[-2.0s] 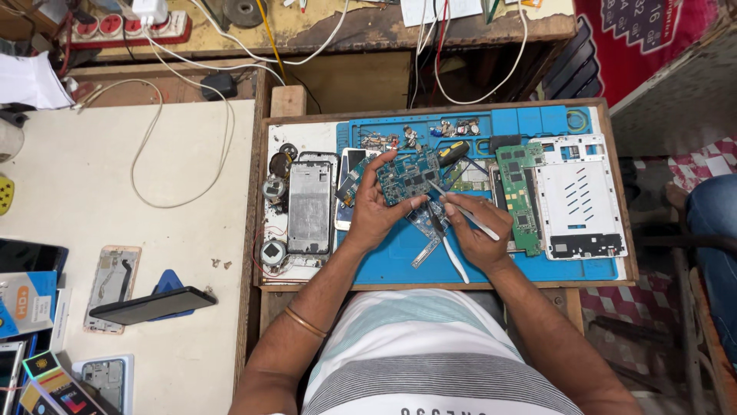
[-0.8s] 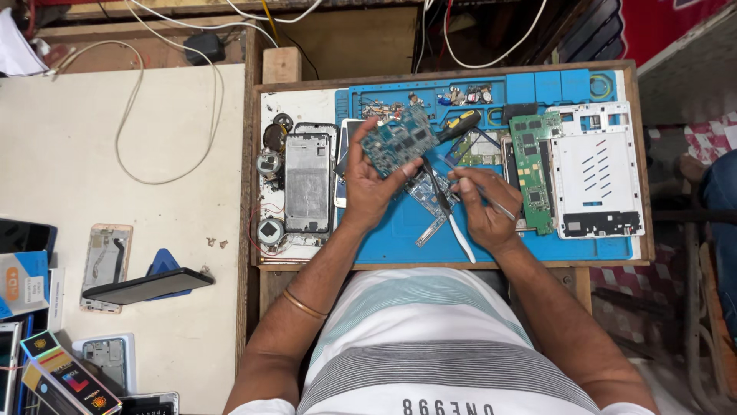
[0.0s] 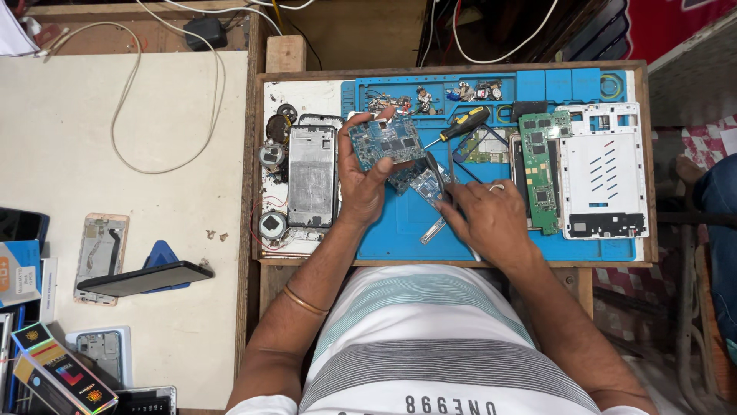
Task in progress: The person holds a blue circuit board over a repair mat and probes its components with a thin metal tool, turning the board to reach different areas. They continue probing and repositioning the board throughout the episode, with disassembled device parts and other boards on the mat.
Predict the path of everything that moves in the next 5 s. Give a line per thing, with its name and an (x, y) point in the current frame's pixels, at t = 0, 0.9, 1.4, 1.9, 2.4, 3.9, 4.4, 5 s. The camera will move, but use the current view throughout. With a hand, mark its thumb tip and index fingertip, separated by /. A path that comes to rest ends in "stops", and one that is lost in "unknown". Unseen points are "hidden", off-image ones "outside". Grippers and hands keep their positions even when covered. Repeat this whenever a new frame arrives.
blue circuit board: (387, 141) (375, 151) (393, 145) (396, 156) (388, 145) (410, 148) (395, 143) (395, 144)
white and gray toothbrush: (448, 203) (475, 184) (482, 176) (450, 179) (445, 178) (428, 191) (447, 176) (453, 167)
left hand: (384, 160)/(368, 117) (319, 140)/(382, 111) (378, 173)/(375, 112) (352, 167)/(382, 123) (344, 128)/(391, 110) (365, 139)/(412, 117) (347, 132)/(398, 110) (347, 130)/(393, 112)
right hand: (444, 202)/(451, 185) (484, 192)/(483, 173) (487, 189)/(485, 159) (464, 193)/(455, 168) (450, 196)/(445, 167) (438, 216)/(434, 184) (445, 196)/(446, 168) (452, 186)/(454, 157)

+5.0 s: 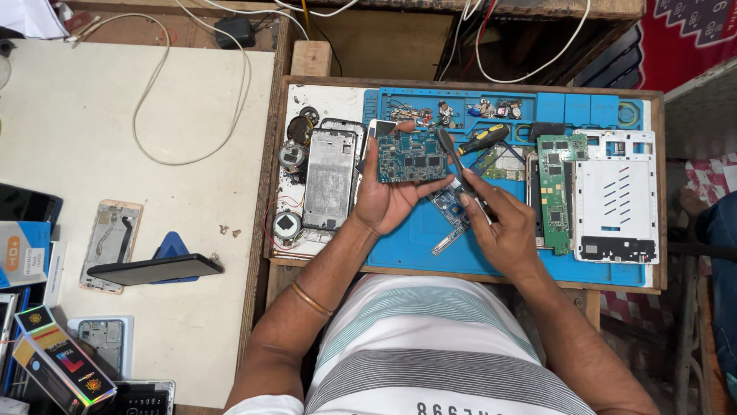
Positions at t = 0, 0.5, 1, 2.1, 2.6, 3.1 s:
white and gray toothbrush: (468, 182) (448, 199) (413, 206) (459, 179) (443, 178) (437, 208)
right hand: (464, 201)/(468, 172) (448, 225)/(449, 197) (419, 226)/(414, 199) (460, 197)/(461, 167) (441, 204)/(437, 174) (444, 228)/(438, 204)

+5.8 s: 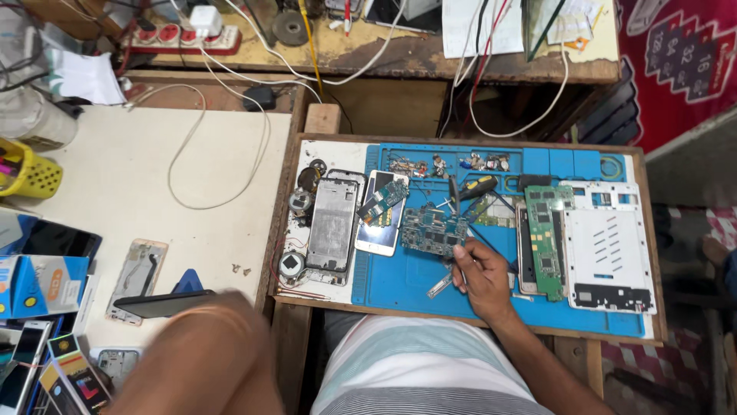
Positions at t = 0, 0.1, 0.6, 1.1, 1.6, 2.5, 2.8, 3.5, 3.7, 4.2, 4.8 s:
blue circuit board: (434, 232) (438, 228) (439, 227) (438, 227) (456, 220) (413, 206) (400, 196) (412, 204) (392, 194) (403, 200) (405, 201)
white and gray toothbrush: (458, 225) (463, 222) (463, 221) (461, 224) (480, 215) (473, 222) (460, 231) (453, 231) stops
right hand: (458, 251)/(454, 264) (461, 248)/(455, 260) (461, 245)/(454, 259) (463, 245)/(456, 259) (485, 237)/(475, 248) (472, 246)/(480, 216) (457, 253)/(464, 224) (456, 249)/(455, 225) (451, 253)/(448, 231) (456, 250)/(454, 229) (458, 248)/(455, 228)

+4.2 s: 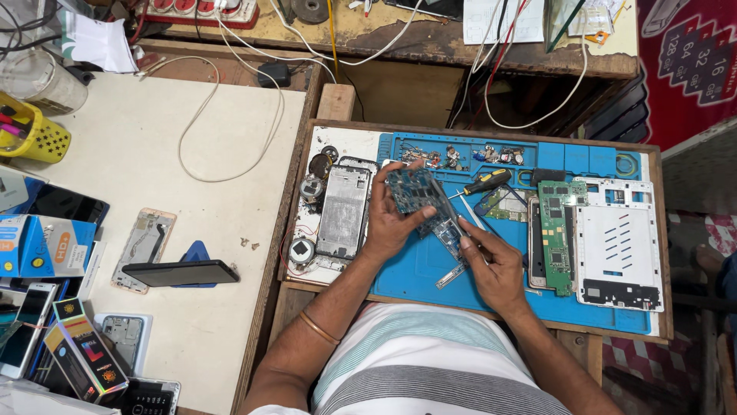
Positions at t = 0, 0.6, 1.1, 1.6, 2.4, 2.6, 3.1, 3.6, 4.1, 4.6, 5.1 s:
blue circuit board: (413, 190) (415, 191) (416, 194) (442, 218) (443, 213) (436, 204) (420, 191) (385, 171) (396, 180) (441, 223) (405, 208)
white and gray toothbrush: (457, 222) (458, 225) (451, 234) (457, 243) (461, 232) (466, 225) (470, 219) (439, 248) (459, 276) stops
left hand: (432, 211)/(402, 164) (433, 211)/(402, 165) (432, 214)/(414, 164) (446, 253)/(447, 185) (447, 243)/(441, 183) (443, 233)/(432, 175) (433, 215)/(407, 162) (403, 187)/(363, 154) (415, 203)/(374, 165) (450, 246)/(430, 193) (422, 232)/(390, 190)
right hand: (463, 243)/(462, 222) (465, 242)/(463, 221) (461, 254)/(455, 235) (460, 259)/(457, 239) (467, 249)/(464, 228) (470, 244)/(469, 222) (472, 238)/(471, 217) (442, 266)/(433, 245) (489, 243)/(492, 239) stops

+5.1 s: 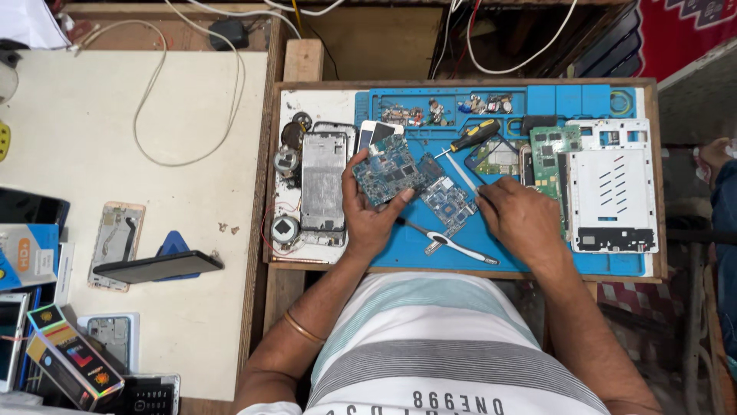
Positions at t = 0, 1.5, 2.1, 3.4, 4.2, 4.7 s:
blue circuit board: (388, 171) (406, 155) (420, 156) (419, 168) stops
thin metal tweezers: (465, 179) (492, 192) (508, 189) (510, 197) stops
left hand: (408, 194)/(370, 153) (428, 180)/(387, 131) (434, 183)/(408, 131) (424, 179)/(414, 138) stops
right hand: (478, 198)/(483, 194) (479, 196)/(482, 191) (495, 191)/(491, 173) (491, 196)/(489, 186) stops

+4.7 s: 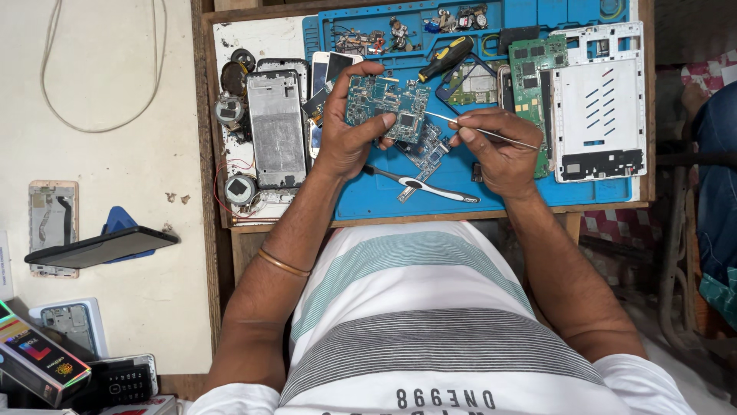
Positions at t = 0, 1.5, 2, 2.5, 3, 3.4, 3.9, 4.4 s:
blue circuit board: (386, 107) (387, 118) (395, 98) (392, 102) (391, 103) (393, 109) (395, 96) (393, 88)
thin metal tweezers: (484, 130) (475, 129) (482, 134) (485, 134) (485, 133) (485, 131) (472, 136) (466, 141)
left hand: (391, 118)/(381, 68) (392, 125)/(388, 76) (403, 129)/(385, 62) (400, 132)/(381, 66) (397, 125)/(382, 66) (396, 123)/(385, 70) (405, 131)/(383, 62) (406, 128)/(377, 58)
right hand: (464, 133)/(462, 123) (456, 134)/(453, 128) (463, 132)/(461, 122) (465, 130)/(464, 121) (466, 130)/(464, 122) (464, 130)/(462, 123) (452, 131)/(455, 120) (448, 138)/(451, 126)

